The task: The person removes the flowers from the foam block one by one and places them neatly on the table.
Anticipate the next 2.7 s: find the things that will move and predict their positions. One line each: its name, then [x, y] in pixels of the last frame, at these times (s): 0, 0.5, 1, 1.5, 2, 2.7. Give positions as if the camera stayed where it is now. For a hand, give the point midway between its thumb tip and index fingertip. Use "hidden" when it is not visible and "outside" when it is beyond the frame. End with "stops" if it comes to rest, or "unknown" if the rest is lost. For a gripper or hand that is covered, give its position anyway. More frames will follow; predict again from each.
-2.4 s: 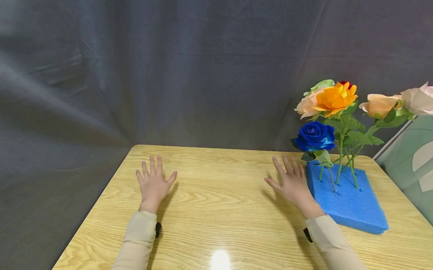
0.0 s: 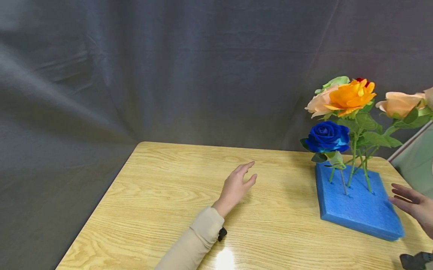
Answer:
left hand: [261, 168] [273, 171] [288, 174] [292, 175] [300, 178] unknown

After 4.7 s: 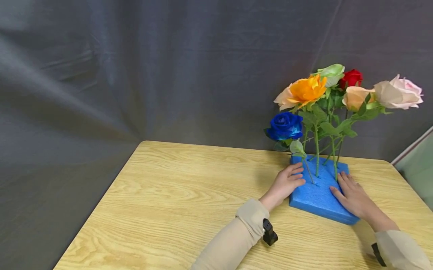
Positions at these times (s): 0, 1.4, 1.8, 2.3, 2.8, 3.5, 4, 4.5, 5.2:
blue rose: [290, 140] [292, 144] [280, 156] [272, 154] [272, 151] [249, 133] [245, 138] [239, 143] [210, 151]
left hand: [309, 172] [314, 170] [311, 171] [307, 169] [304, 165] [276, 157] [265, 160] [252, 168] [219, 172]

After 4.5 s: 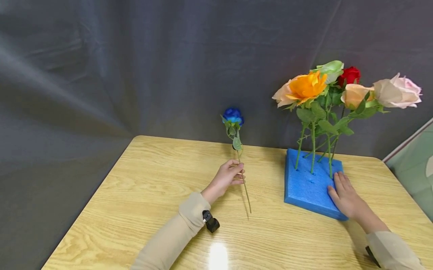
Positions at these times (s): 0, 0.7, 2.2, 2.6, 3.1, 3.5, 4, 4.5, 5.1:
blue rose: [235, 140] [206, 148] [153, 148] [147, 152] stops
left hand: [248, 166] [215, 169] [153, 166] [148, 168] [143, 171] [141, 172] [141, 171] [149, 158] [198, 155]

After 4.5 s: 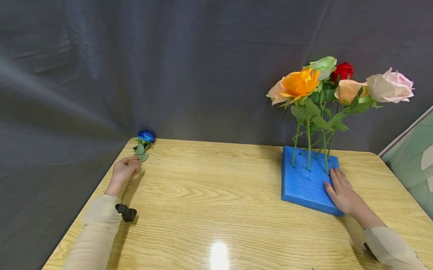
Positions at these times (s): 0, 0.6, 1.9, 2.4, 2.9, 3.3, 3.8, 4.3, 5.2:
orange rose: [304, 103] [304, 103] [304, 103] [304, 103] [304, 103] [304, 103] [304, 103] [304, 103] [310, 115]
left hand: [145, 159] [194, 155] [250, 149] [272, 153] [295, 158] [307, 162] [316, 162] [316, 159] [318, 156]

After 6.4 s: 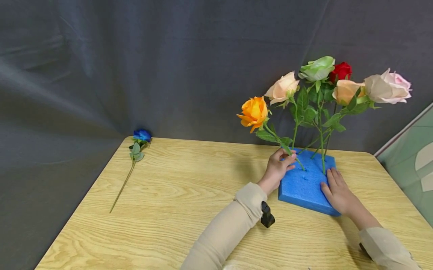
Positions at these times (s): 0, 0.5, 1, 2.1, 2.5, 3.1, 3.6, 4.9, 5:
orange rose: [267, 128] [270, 128] [272, 127] [266, 127] [264, 127] [259, 128] [241, 119] [220, 121] [219, 122]
left hand: [301, 155] [303, 155] [303, 155] [300, 151] [299, 150] [295, 150] [278, 140] [248, 146] [245, 147]

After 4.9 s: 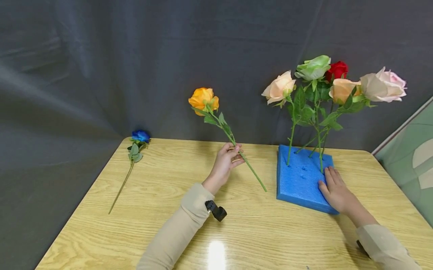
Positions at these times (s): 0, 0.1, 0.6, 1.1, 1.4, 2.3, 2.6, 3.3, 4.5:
orange rose: [218, 121] [216, 122] [212, 121] [204, 124] [197, 126] [183, 132] [177, 135] [167, 143] [150, 158]
left hand: [245, 146] [243, 147] [233, 149] [218, 151] [208, 153] [187, 154] [180, 155] [167, 163] [145, 175]

